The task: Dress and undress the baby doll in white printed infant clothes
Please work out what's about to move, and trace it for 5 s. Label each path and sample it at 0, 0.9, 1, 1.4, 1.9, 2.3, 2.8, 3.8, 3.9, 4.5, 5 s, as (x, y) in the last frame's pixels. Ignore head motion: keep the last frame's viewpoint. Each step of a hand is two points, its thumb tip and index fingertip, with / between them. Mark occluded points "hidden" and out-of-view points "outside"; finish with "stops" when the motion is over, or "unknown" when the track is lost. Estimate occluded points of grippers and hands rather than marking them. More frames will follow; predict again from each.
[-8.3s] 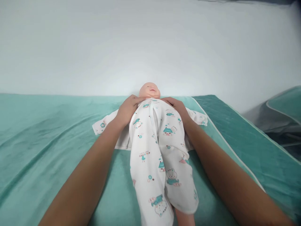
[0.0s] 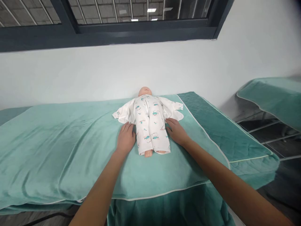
white printed baby shirt: (128, 113) (128, 113) (128, 113) (127, 113) (128, 115) (145, 110) stops
left hand: (132, 132)/(134, 125) (143, 125)/(143, 120) (141, 123)/(142, 120) (133, 125)/(136, 129) (120, 121)/(117, 118) (122, 120)/(120, 121) (123, 112)/(120, 116) (142, 93)/(146, 92) (141, 94)/(145, 93) stops

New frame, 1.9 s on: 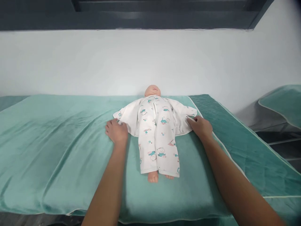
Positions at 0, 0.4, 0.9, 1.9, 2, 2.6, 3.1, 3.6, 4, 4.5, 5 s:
white printed baby shirt: (132, 117) (154, 115) stops
left hand: (122, 124)/(118, 120) (124, 123)/(122, 122) (126, 114)/(123, 119) (151, 93)/(156, 92) (149, 93)/(154, 93) (153, 95)/(153, 96) (152, 94)/(152, 95) (155, 93)/(155, 95) (154, 93)/(156, 97) (152, 94)/(154, 96) (156, 94)/(155, 97)
right hand: (189, 119)/(193, 123) (173, 108)/(173, 112) (159, 98)/(159, 100) (155, 101)/(153, 98) (155, 101)/(154, 98) (158, 98)/(154, 93) (158, 99)/(153, 93) (158, 99)/(149, 95) (154, 102)/(148, 98) (152, 105)/(147, 101) (160, 98)/(156, 99)

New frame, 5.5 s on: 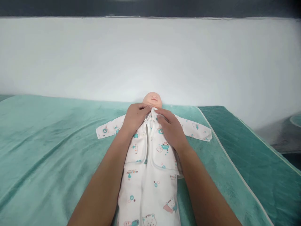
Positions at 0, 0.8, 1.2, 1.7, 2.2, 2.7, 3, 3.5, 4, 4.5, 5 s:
left hand: (153, 107)/(152, 114) (155, 110)/(153, 113) (153, 112)/(154, 114) (154, 110)/(152, 109) (152, 111)/(154, 109) (152, 112)/(153, 114) (152, 112)/(152, 115) (154, 110)/(152, 115) (156, 109)/(154, 113) (152, 109)/(154, 110) (149, 105)/(149, 107)
right hand: (159, 117)/(154, 111) (153, 121)/(144, 118) (154, 120)/(147, 119) (158, 117)/(153, 111) (158, 118)/(153, 113) (158, 117)/(153, 113) (158, 118)/(153, 113) (157, 117)/(154, 114) (158, 118)/(154, 112) (157, 118)/(151, 113) (167, 111)/(161, 110)

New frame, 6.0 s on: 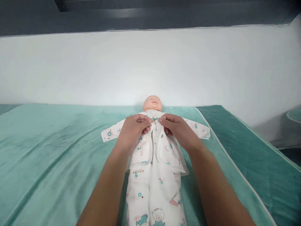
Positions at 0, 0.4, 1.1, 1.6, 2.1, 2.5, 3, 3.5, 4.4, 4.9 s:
left hand: (154, 121)/(152, 123) (157, 120)/(155, 122) (155, 123)/(154, 124) (156, 123)/(155, 122) (155, 128)/(153, 125) (155, 133)/(150, 140) (153, 144)/(149, 147) (153, 142)/(149, 142) (156, 134)/(150, 135) (157, 135)/(152, 134)
right hand: (158, 119)/(165, 128) (156, 121)/(159, 129) (157, 125)/(158, 126) (155, 130)/(156, 126) (156, 128)/(159, 126) (156, 147)/(162, 153) (154, 152)/(160, 149) (158, 144)/(165, 153) (152, 130)/(157, 142) (153, 126)/(159, 140)

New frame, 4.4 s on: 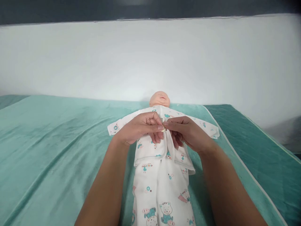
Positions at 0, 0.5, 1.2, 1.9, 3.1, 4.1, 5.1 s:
left hand: (167, 128)/(160, 129) (167, 129)/(161, 129) (165, 132)/(162, 128) (159, 135)/(161, 130) (165, 140)/(158, 134) (157, 112)/(163, 104) (155, 114)/(166, 114)
right hand: (163, 124)/(167, 137) (163, 120)/(169, 135) (163, 120)/(167, 131) (162, 121)/(167, 132) (162, 131)/(163, 132) (165, 115)/(159, 112) (167, 113)/(161, 108)

